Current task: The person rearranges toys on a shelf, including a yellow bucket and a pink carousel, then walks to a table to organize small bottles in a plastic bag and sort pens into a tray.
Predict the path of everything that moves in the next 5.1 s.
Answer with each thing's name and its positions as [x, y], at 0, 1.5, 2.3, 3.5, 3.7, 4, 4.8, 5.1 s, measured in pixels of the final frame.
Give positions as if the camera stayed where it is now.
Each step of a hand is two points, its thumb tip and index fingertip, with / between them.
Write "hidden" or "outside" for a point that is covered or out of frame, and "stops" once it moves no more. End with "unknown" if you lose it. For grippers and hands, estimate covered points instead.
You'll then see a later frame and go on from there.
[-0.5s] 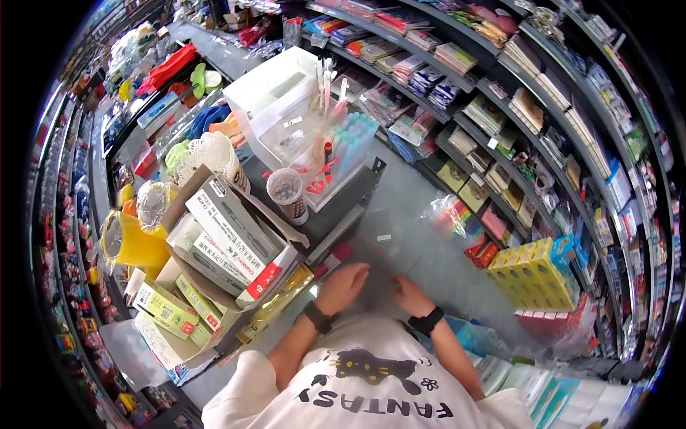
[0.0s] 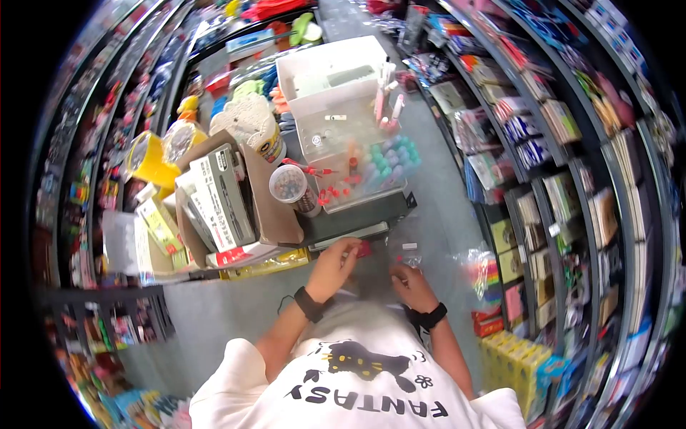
left hand: [356, 250]/[358, 243] [301, 195]/[270, 162] [292, 196]/[257, 163] [318, 204]/[295, 164] [322, 203]/[305, 167] [329, 194]/[316, 171] [327, 187]/[319, 169] [324, 179]/[314, 169]
right hand: [393, 280]/[392, 270] [289, 168]/[268, 149] [307, 179]/[290, 174] [328, 193]/[318, 185] [342, 195]/[325, 180] [350, 192]/[334, 178] [355, 186]/[339, 155] [352, 194]/[331, 164]

